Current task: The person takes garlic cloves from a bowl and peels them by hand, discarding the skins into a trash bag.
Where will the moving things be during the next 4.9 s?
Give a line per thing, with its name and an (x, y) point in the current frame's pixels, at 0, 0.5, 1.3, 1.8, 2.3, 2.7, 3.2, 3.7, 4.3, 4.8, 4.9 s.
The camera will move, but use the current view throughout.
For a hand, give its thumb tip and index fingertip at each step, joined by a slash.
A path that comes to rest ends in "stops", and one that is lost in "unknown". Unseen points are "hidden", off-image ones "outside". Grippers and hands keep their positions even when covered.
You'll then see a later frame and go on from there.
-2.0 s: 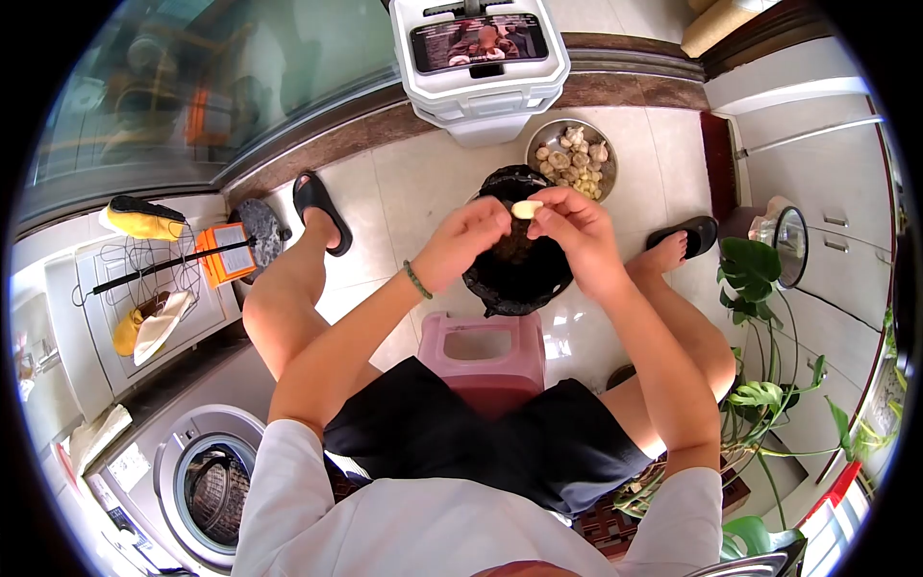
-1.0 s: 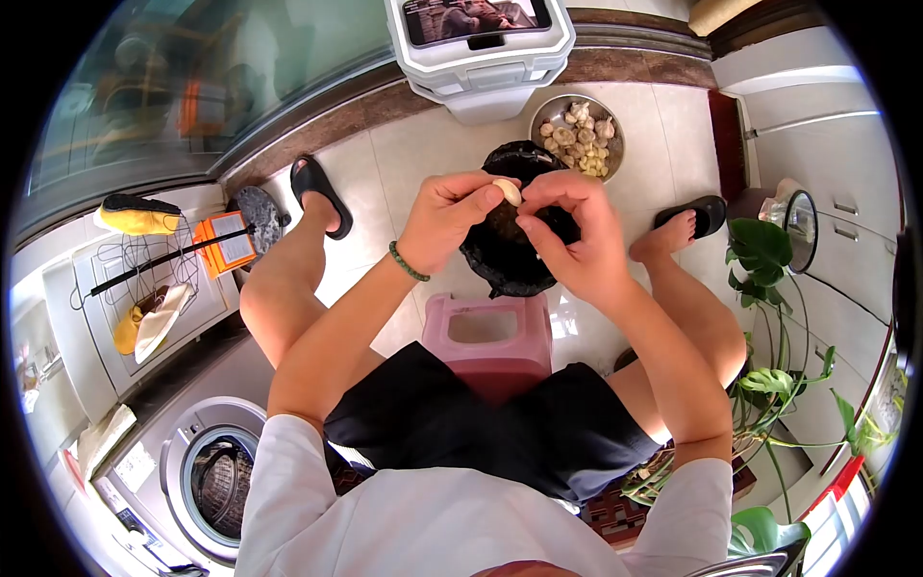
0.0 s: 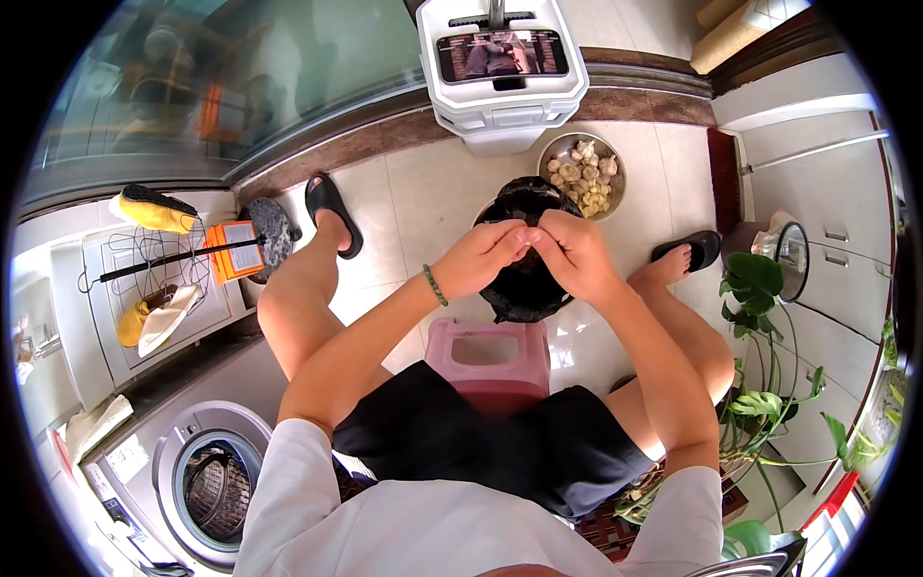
pale yellow garlic clove: (533, 238) (529, 228) (531, 226) (531, 224) (533, 238) (532, 236) (516, 225) (521, 240) hidden hidden hidden
slender garlic clove: hidden hidden hidden hidden hidden hidden hidden hidden (509, 261) (523, 249) (522, 257)
left hand: (526, 233)/(528, 253) (532, 236)/(532, 237) (534, 245)/(516, 235) (530, 233)/(531, 230) (538, 250)/(547, 256) (529, 238)/(541, 263) (510, 220)/(521, 253) (513, 230)/(504, 259) (514, 231)/(527, 251) (527, 251)/(530, 219) (524, 257)/(534, 223)
right hand: (532, 234)/(547, 244) (541, 217)/(539, 239) (531, 226)/(546, 245) (554, 211)/(546, 235) (535, 230)/(547, 236) (533, 224)/(548, 245) (555, 206)/(547, 231) (525, 243)/(522, 232) (611, 214)/(603, 210) (541, 247)/(536, 233) (541, 250)/(536, 240)

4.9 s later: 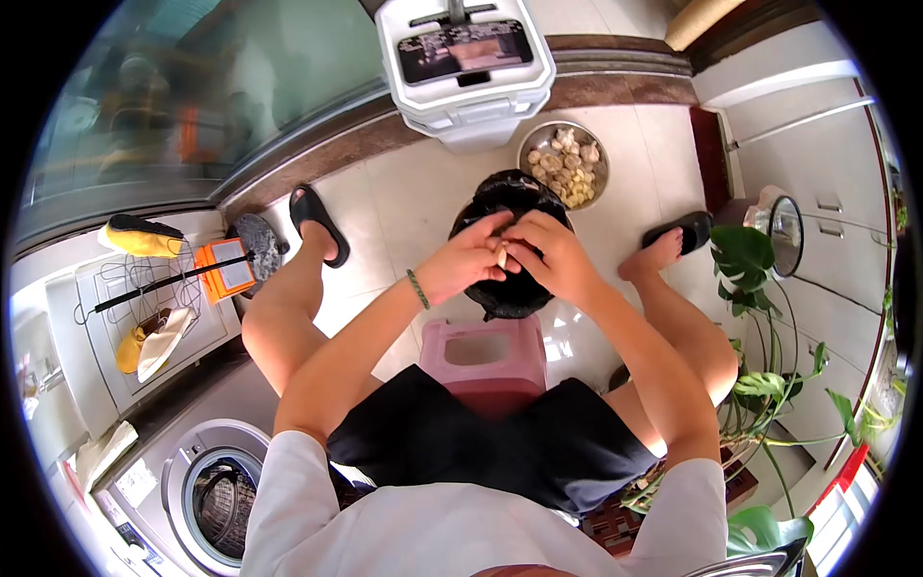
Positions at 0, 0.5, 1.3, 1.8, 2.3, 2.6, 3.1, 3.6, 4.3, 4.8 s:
slender garlic clove: (500, 254) (505, 244) hidden hidden (493, 220) (504, 234) (500, 233) (491, 221) (499, 237) (502, 237)
left hand: (503, 254)/(512, 218) (513, 244)/(512, 267) (493, 215)/(497, 253) (489, 220)/(502, 253) (472, 208)/(493, 237) (489, 222)/(502, 242) (505, 233)/(512, 245) (494, 224)/(500, 222) (504, 243)/(510, 238) (499, 232)/(508, 247)
right hand: (519, 246)/(513, 236) (523, 239)/(531, 238) (502, 226)/(517, 235) (502, 217)/(509, 234) (518, 218)/(521, 229) (516, 232)/(524, 230) (517, 229)/(521, 232) (511, 231)/(514, 226) (525, 220)/(532, 217) (513, 232)/(522, 237)

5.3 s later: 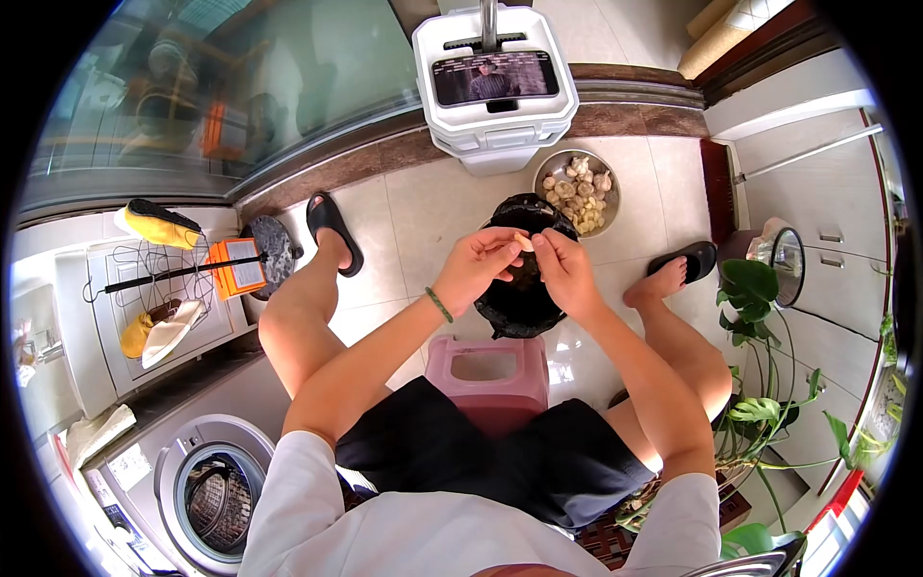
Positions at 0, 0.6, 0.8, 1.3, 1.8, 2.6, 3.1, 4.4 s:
slender garlic clove: (524, 241) (523, 250) (515, 259) (520, 249) stops
right hand: (534, 244)/(540, 257) (532, 259)/(541, 274) (521, 273)/(525, 279) (529, 255)/(533, 250) (526, 262)/(531, 261) (529, 256)/(532, 256) (529, 255)/(532, 254) (536, 251)/(531, 239)

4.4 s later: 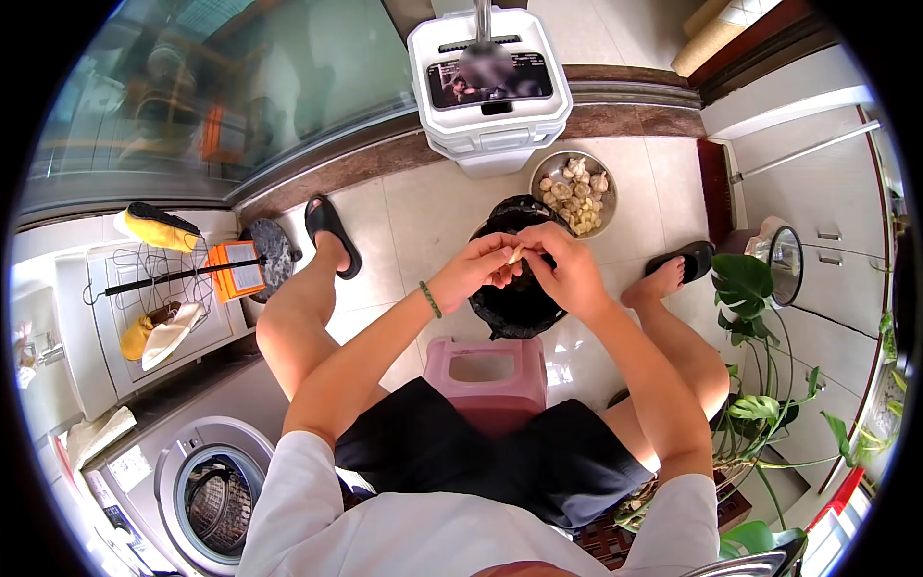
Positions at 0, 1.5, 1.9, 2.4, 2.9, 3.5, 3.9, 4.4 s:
left hand: (513, 247)/(526, 251) (517, 255)/(524, 262) (512, 251)/(522, 254) (500, 244)/(503, 238) (508, 251)/(517, 258) (510, 246)/(522, 242) (510, 248)/(512, 230) (508, 250)/(522, 239)
right hand: (530, 252)/(525, 240) (530, 258)/(517, 238) (528, 254)/(521, 239) (525, 280)/(514, 259) (525, 261)/(524, 251) (524, 248)/(523, 250) (520, 249)/(521, 252) (536, 233)/(537, 238)

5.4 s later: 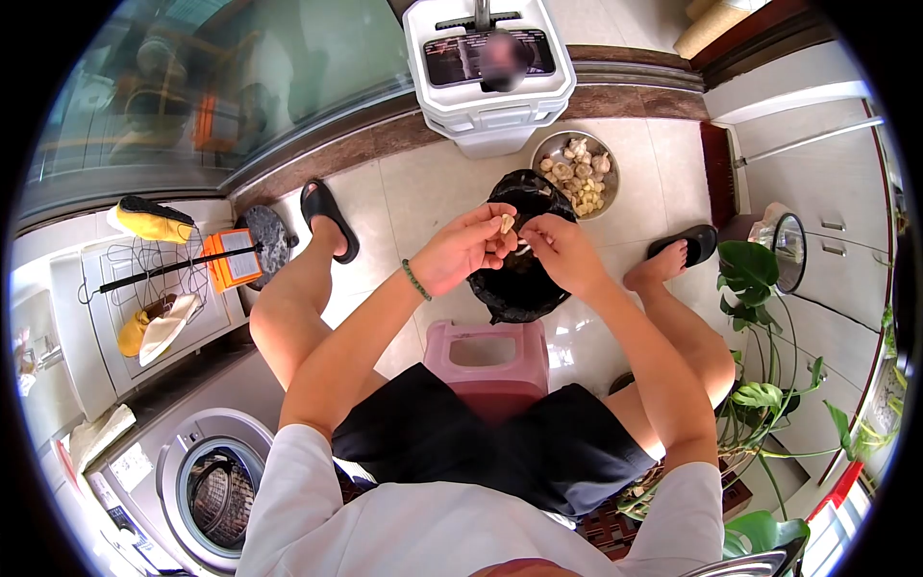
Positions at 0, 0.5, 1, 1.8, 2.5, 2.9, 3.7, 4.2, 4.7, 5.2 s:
left hand: (498, 217)/(515, 216) (511, 227)/(519, 230) (517, 239)/(521, 228) (513, 234)/(529, 222) (509, 245)/(513, 229) (497, 223)/(554, 245) (526, 279)/(525, 257) (534, 269)/(540, 253) (534, 262)/(540, 247) (521, 233)/(525, 218)
right hand: (528, 240)/(528, 239) (524, 243)/(529, 238) (523, 252)/(533, 249) (562, 217)/(561, 223) (542, 247)/(533, 242) (504, 280)/(504, 231) (607, 193)/(608, 194) (571, 152)/(571, 142) (555, 158)/(557, 156) (583, 166)/(568, 164)

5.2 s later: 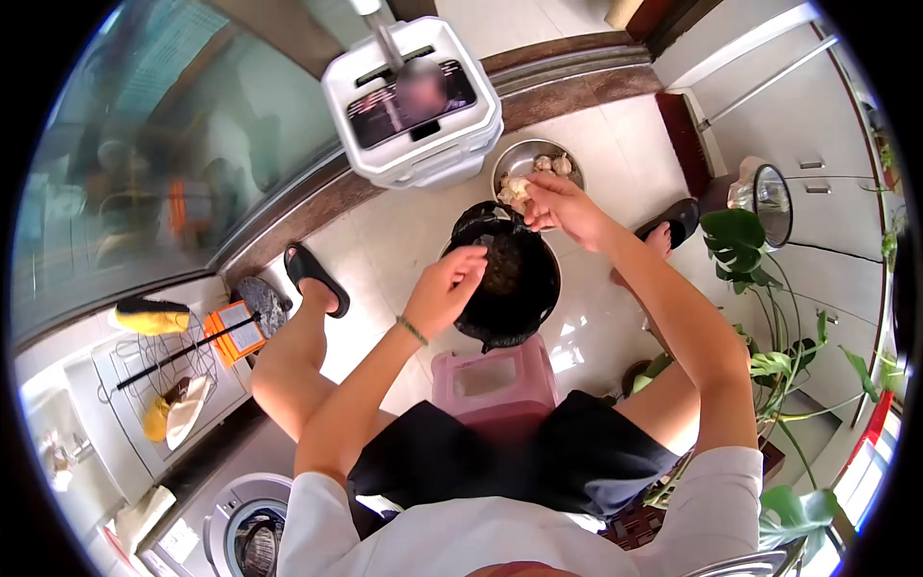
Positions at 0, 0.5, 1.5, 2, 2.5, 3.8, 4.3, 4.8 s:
partial garlic bulb: (519, 189) (490, 280) hidden hidden hidden (439, 261) (438, 266) (438, 271)
left hand: (480, 272)/(482, 254) (481, 284)/(489, 267) (468, 263)/(488, 281) (473, 264)/(489, 285) (474, 269)/(474, 301) (460, 250)/(467, 257) (467, 256)/(473, 256) (470, 266)/(476, 260)
right hand: (528, 189)/(515, 188) (493, 289)/(500, 285) (472, 296)/(483, 289) (471, 298)/(478, 292) (474, 303)/(486, 299) (483, 242)/(479, 248) (481, 259)/(488, 263) (483, 269)/(489, 267)

